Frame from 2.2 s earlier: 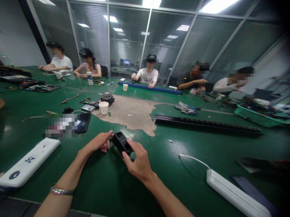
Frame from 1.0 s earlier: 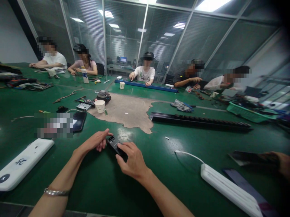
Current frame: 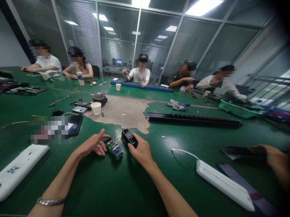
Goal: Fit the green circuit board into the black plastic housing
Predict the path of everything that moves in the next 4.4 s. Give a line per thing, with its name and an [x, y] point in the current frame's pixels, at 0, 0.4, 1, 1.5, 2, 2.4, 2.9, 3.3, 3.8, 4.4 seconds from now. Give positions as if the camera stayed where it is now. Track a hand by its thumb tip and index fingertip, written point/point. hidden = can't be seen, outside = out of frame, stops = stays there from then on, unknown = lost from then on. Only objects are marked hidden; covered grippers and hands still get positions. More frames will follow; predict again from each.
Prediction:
black plastic housing: [130, 139] [129, 140] [115, 143] [114, 147] [114, 144] [127, 134] [128, 138] [117, 139] [113, 147] [113, 144]
right hand: [131, 144]/[132, 133] [131, 144]/[133, 134] [118, 152]/[118, 140] [116, 158]/[117, 142] [116, 152]/[118, 138] [129, 142]/[132, 130] [129, 145]/[132, 133] [121, 147]/[122, 135] [115, 155]/[115, 142] [116, 153]/[117, 139]

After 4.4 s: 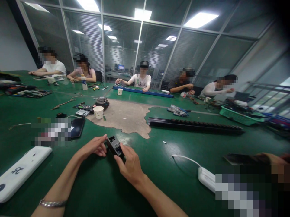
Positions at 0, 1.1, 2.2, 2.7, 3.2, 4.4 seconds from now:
black plastic housing: [115, 147] [128, 142] [116, 150] [117, 148] [130, 138] [117, 147]
right hand: [118, 156]/[120, 143] [130, 148]/[132, 137] [117, 160]/[120, 145] [118, 158]/[121, 144] [131, 146]/[134, 136] [119, 157]/[121, 143]

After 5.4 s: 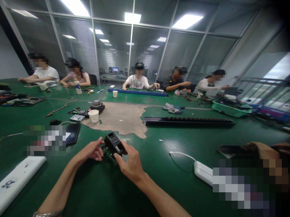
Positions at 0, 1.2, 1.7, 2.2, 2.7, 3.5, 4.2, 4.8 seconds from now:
black plastic housing: [115, 145] [120, 143] [111, 151] [112, 151] [113, 147] [126, 143] [118, 141] [113, 150]
right hand: [118, 155]/[121, 140] [123, 149]/[125, 138] [114, 160]/[114, 147] [115, 162]/[117, 146] [117, 155]/[119, 143] [129, 148]/[131, 137] [121, 149]/[124, 139] [117, 159]/[118, 145]

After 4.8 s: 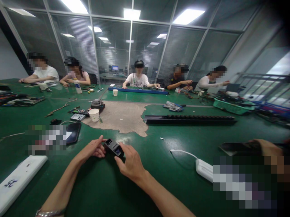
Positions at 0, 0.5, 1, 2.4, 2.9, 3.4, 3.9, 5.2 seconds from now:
black plastic housing: [114, 149] [115, 151] [121, 137] [116, 145] [115, 151] [115, 151] [123, 139] [118, 143]
right hand: [118, 158]/[119, 144] [117, 160]/[120, 144] [125, 146]/[128, 134] [120, 154]/[121, 141] [119, 160]/[119, 145] [118, 161]/[120, 145] [126, 147]/[129, 136] [121, 152]/[123, 139]

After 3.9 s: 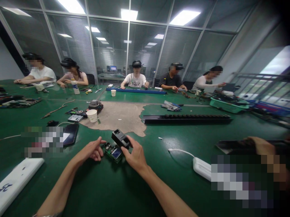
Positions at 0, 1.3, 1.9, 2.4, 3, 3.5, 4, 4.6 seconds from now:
black plastic housing: [121, 139] [116, 144] [113, 152] [114, 152] [123, 140] [123, 143] [116, 143] [112, 151]
right hand: [124, 148]/[127, 136] [119, 153]/[121, 140] [115, 162]/[117, 146] [116, 161]/[118, 147] [126, 147]/[128, 137] [127, 149]/[129, 137] [121, 151]/[124, 138] [114, 161]/[116, 146]

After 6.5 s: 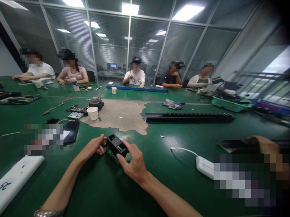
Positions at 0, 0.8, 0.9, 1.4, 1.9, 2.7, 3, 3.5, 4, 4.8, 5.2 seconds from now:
black plastic housing: [116, 146] [114, 150] [114, 149] [116, 141] [127, 141] [125, 136] [116, 142] [115, 146] [115, 145] [116, 149] [115, 147]
right hand: [121, 155]/[123, 141] [117, 162]/[118, 145] [117, 160]/[119, 145] [120, 151]/[124, 137] [129, 146]/[131, 135] [129, 144]/[131, 133] [119, 150]/[122, 138] [117, 154]/[120, 140] [117, 155]/[119, 140] [119, 158]/[120, 148] [117, 154]/[121, 143]

